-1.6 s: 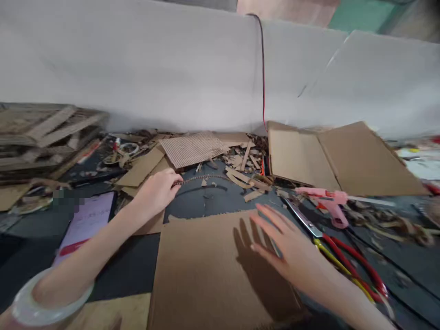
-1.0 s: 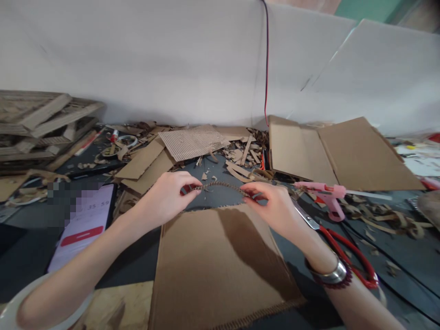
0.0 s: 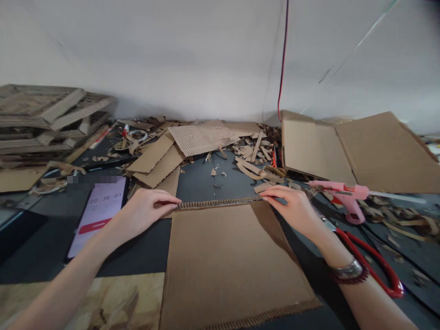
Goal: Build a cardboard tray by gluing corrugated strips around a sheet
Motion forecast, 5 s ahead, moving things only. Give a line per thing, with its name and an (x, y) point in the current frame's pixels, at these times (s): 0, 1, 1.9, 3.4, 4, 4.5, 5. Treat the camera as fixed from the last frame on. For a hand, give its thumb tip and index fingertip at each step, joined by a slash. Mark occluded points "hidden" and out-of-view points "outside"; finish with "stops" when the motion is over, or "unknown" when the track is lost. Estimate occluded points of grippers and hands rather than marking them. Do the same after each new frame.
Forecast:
left hand: (177, 204)/(181, 206) (176, 206)/(181, 211) (177, 207)/(180, 212) (176, 209)/(181, 210) (210, 204)/(215, 204) (210, 205)/(215, 205) (222, 204)/(226, 201)
right hand: (267, 195)/(261, 198) (268, 196)/(259, 201) (267, 198)/(258, 202) (265, 199)/(259, 203) (240, 201)/(236, 205) (241, 200)/(236, 206) (231, 204)/(225, 201)

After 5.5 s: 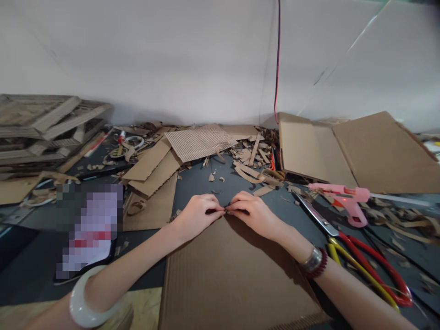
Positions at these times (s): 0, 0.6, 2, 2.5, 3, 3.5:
cardboard tray base sheet: (229, 268) (229, 268) (229, 268) (229, 268) (229, 259) (222, 216)
left hand: (225, 212)/(227, 216) (189, 213)/(195, 213) (177, 215)/(179, 224) (171, 202)/(175, 199) (170, 200)/(176, 198) (178, 199)/(182, 197)
right hand: (229, 211)/(225, 214) (243, 209)/(236, 209) (264, 204)/(262, 209) (259, 245)/(264, 235) (270, 296)/(241, 253) (273, 258)/(259, 239)

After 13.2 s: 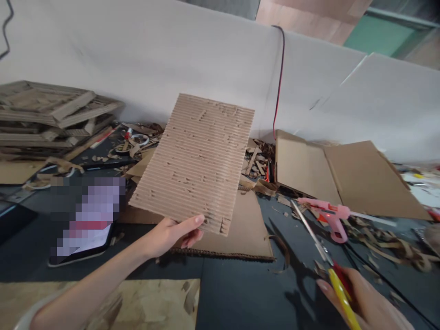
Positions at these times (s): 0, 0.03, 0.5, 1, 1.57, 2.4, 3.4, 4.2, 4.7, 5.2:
cardboard tray base sheet: (230, 234) (230, 234) (230, 234) (230, 234) (216, 215) (214, 242) stops
ribbed corrugated cardboard sheet: (197, 162) (197, 164) (213, 179) (195, 141) (204, 146) stops
small corrugated cardboard piece: hidden hidden (243, 250) (224, 263) (285, 240) (222, 220) (220, 225) stops
left hand: (205, 215)/(195, 243) (206, 217)/(196, 244) (220, 243)/(207, 271) (180, 171)/(185, 165) (212, 188)/(217, 182) (222, 219)/(226, 223) (222, 224)/(226, 232) (222, 227)/(227, 232) (224, 228)/(225, 243) (219, 233)/(213, 251)

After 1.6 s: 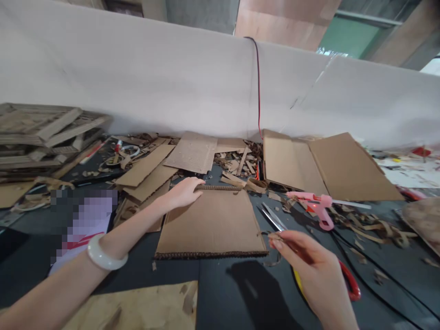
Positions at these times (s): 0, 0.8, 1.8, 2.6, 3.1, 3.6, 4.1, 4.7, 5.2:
cardboard tray base sheet: (210, 219) (207, 245) stops
small corrugated cardboard piece: (272, 235) (213, 223) (211, 228) (213, 231) (211, 229) (212, 231) stops
left hand: (204, 193)/(208, 187) (212, 222)/(217, 226) (213, 226)/(217, 234) (214, 229)/(219, 234) (215, 231)/(217, 245) (211, 236)/(207, 254) (208, 240)/(204, 254) stops
right hand: (273, 243)/(274, 238) (216, 226)/(211, 229) (219, 232)/(211, 232) (219, 231)/(213, 236) (217, 239)/(214, 249) (217, 238)/(214, 250) (217, 239)/(215, 252) (216, 239)/(218, 254) (219, 239)/(221, 252)

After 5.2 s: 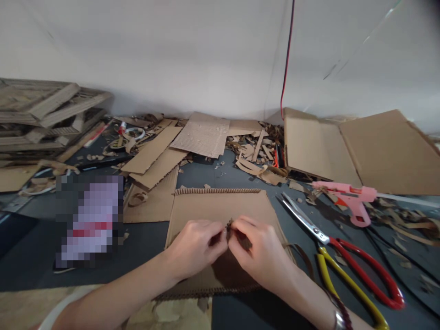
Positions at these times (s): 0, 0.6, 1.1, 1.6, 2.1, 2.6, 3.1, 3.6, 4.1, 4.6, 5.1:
left hand: (224, 232)/(217, 250) (220, 234)/(215, 250) (218, 234)/(217, 253) (220, 229)/(215, 249) (221, 228)/(218, 246) (226, 224)/(223, 242) (226, 227)/(222, 246) (221, 215)/(221, 231) (222, 219)/(223, 234) (224, 225)/(225, 240) (223, 223)/(220, 241)
right hand: (235, 232)/(238, 247) (237, 229)/(232, 234) (240, 228)/(238, 235) (253, 209)/(236, 202) (230, 230)/(222, 225) (229, 225)/(226, 223) (229, 227)/(229, 226) (233, 224)/(232, 221) (234, 224)/(221, 231) (233, 226)/(224, 246) (239, 216)/(233, 226)

